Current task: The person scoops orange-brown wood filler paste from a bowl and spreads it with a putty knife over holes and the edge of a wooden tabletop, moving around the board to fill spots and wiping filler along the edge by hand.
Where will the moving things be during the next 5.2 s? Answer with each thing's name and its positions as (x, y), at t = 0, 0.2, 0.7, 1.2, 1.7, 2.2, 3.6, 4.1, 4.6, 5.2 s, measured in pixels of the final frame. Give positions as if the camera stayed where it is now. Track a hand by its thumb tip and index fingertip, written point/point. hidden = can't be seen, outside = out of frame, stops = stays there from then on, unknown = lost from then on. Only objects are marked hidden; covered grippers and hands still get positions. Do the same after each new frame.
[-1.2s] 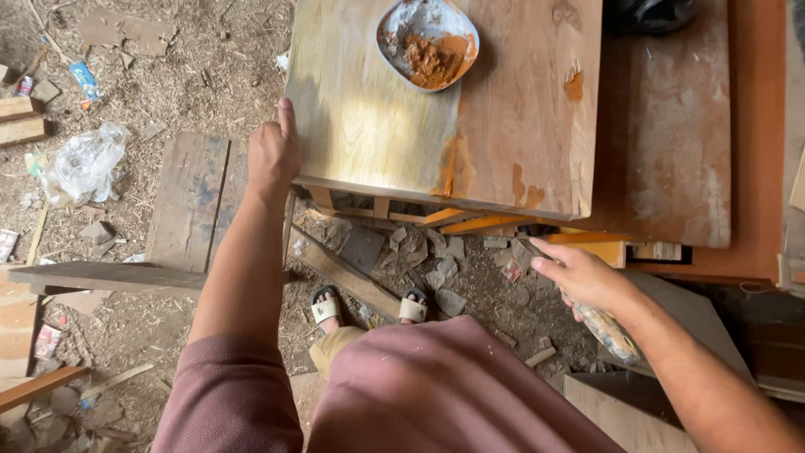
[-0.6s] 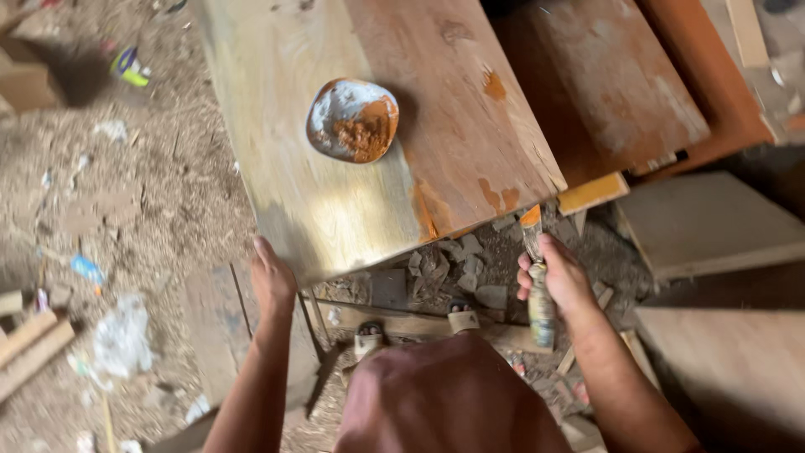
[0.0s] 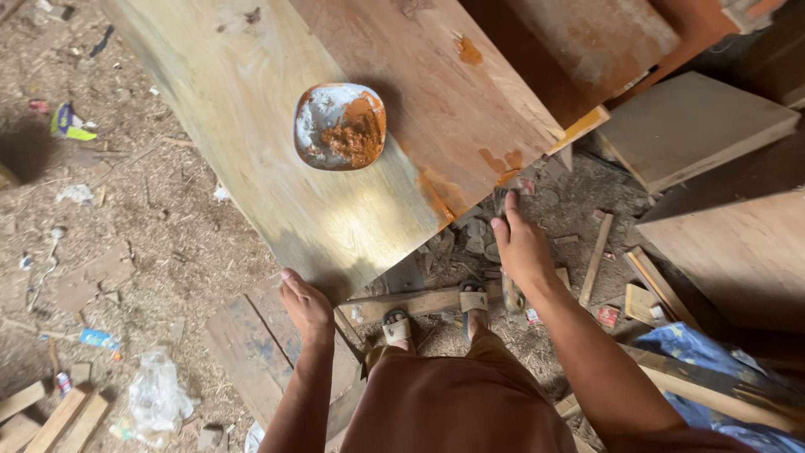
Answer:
putty knife with worn handle: (508, 254) (521, 239) (535, 253) (550, 226) (571, 229) (569, 227) (593, 195) (594, 193) (546, 206) (558, 191)
left hand: (284, 271)/(298, 276) (290, 272)/(304, 275) (297, 273)/(310, 274) (299, 276)/(317, 281) (298, 272)/(316, 276) (285, 265)/(305, 270) (291, 272)/(307, 278) (292, 277)/(309, 282) (288, 284)/(308, 292) (295, 280)/(311, 286)
right hand: (494, 218)/(511, 189) (509, 201)/(524, 180) (505, 218)/(513, 202) (525, 198)/(536, 173) (540, 204)/(546, 184) (539, 203)/(538, 180) (550, 179)/(552, 161) (556, 182)/(557, 165) (529, 177)/(541, 148) (528, 161)/(539, 139)

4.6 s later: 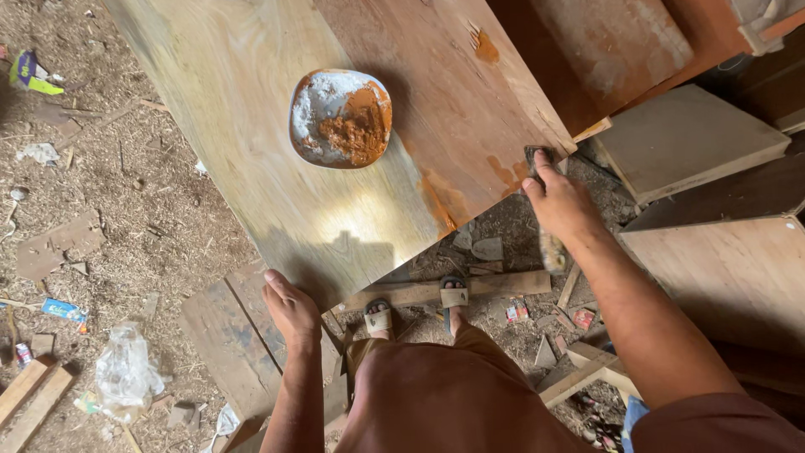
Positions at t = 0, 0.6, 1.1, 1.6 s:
putty knife with worn handle: (545, 214) (558, 200) (582, 194) (552, 223)
right hand: (531, 183)/(546, 153) (532, 166)/(545, 144) (548, 174)/(556, 150) (539, 190)/(556, 164)

